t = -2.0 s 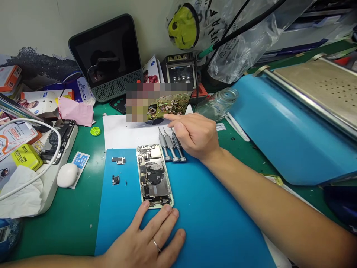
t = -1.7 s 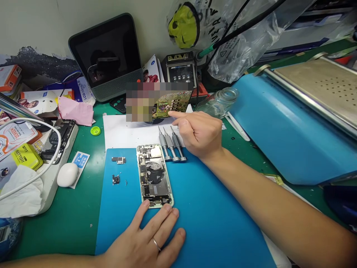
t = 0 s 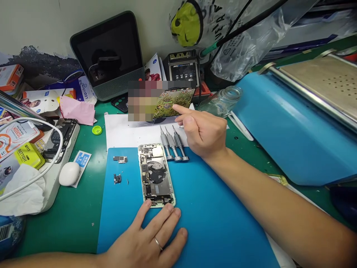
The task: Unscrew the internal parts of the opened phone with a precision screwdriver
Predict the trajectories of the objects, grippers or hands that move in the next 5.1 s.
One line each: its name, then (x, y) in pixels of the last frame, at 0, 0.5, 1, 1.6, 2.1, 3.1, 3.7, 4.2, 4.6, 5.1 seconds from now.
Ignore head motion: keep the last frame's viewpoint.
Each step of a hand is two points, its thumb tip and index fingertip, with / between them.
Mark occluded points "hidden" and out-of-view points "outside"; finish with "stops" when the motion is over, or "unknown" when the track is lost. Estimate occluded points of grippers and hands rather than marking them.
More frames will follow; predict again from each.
right hand: (186, 117)/(173, 122) (189, 115)/(176, 121) (178, 125)/(171, 135) (178, 124)/(170, 131) (178, 123)/(170, 130) (177, 123)/(165, 123) (169, 129)/(160, 129) (182, 120)/(170, 126) stops

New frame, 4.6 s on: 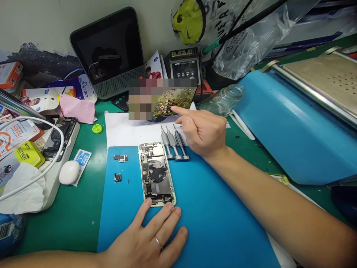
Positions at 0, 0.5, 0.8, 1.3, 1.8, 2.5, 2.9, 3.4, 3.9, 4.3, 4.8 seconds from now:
right hand: (185, 118)/(172, 123) (184, 119)/(172, 125) (178, 124)/(170, 132) (164, 134)/(152, 131) (171, 127)/(159, 124) (173, 126)/(161, 125) (182, 121)/(170, 129) (186, 117)/(172, 122) (185, 118)/(171, 123) (177, 123)/(164, 125) (164, 135)/(150, 133)

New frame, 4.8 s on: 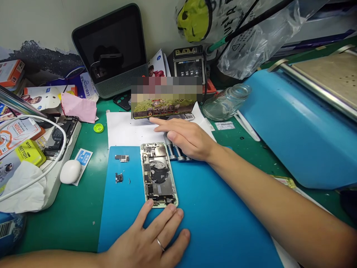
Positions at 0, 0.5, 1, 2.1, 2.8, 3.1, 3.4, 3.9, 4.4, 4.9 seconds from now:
right hand: (167, 135)/(153, 133) (174, 130)/(162, 134) (176, 126)/(165, 131) (180, 122)/(165, 121) (178, 125)/(165, 128) (180, 124)/(167, 131) (179, 122)/(165, 120) (176, 125)/(163, 122) (170, 127)/(159, 124) (178, 122)/(166, 122)

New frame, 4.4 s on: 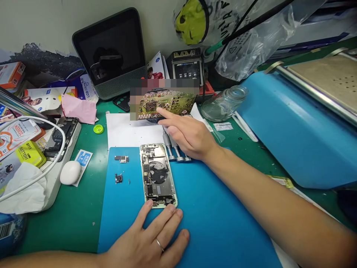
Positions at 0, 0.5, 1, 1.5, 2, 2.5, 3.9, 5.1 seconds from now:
right hand: (169, 128)/(158, 125) (177, 123)/(165, 123) (168, 130)/(157, 127) (180, 125)/(170, 132) (182, 124)/(172, 131) (181, 123)/(169, 128) (181, 125)/(172, 133) (188, 122)/(181, 132)

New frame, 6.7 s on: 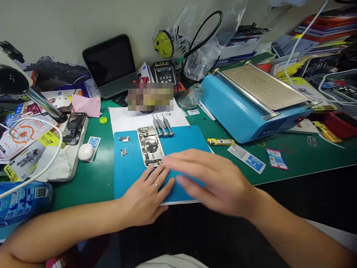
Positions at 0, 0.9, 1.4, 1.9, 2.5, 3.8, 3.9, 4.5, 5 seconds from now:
gray precision screwdriver: (161, 124) (161, 125) (162, 130) (194, 164) (192, 152) (167, 152) (166, 153) (161, 152) (160, 153)
right hand: (181, 179)/(163, 173) (170, 137)/(165, 132) (168, 140)/(168, 140) (204, 165)/(202, 163) (184, 158)/(199, 138) (163, 158)/(169, 144) (162, 158)/(167, 145) (161, 158)/(164, 143) (160, 159)/(164, 143)

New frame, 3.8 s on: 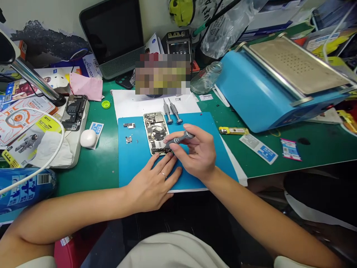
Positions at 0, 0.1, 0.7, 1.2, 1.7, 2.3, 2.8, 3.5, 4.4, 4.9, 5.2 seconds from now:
gray precision screwdriver: (180, 138) (179, 139) (173, 138) (172, 139) (171, 138) (169, 139) (172, 138) (185, 112) (176, 115) stops
black precision screwdriver: (175, 111) (175, 111) (175, 111) (175, 111) (175, 111) (175, 111) (175, 111) (175, 111) (187, 124) (210, 138) (206, 138)
right hand: (172, 146)/(182, 129) (171, 146)/(180, 131) (169, 145)/(176, 129) (168, 146)/(176, 129) (165, 146)/(182, 125) (166, 146)/(173, 133) (171, 144)/(180, 129) (193, 118)/(181, 116) (195, 130)/(192, 127) (224, 134)/(217, 127) (194, 144)/(215, 126)

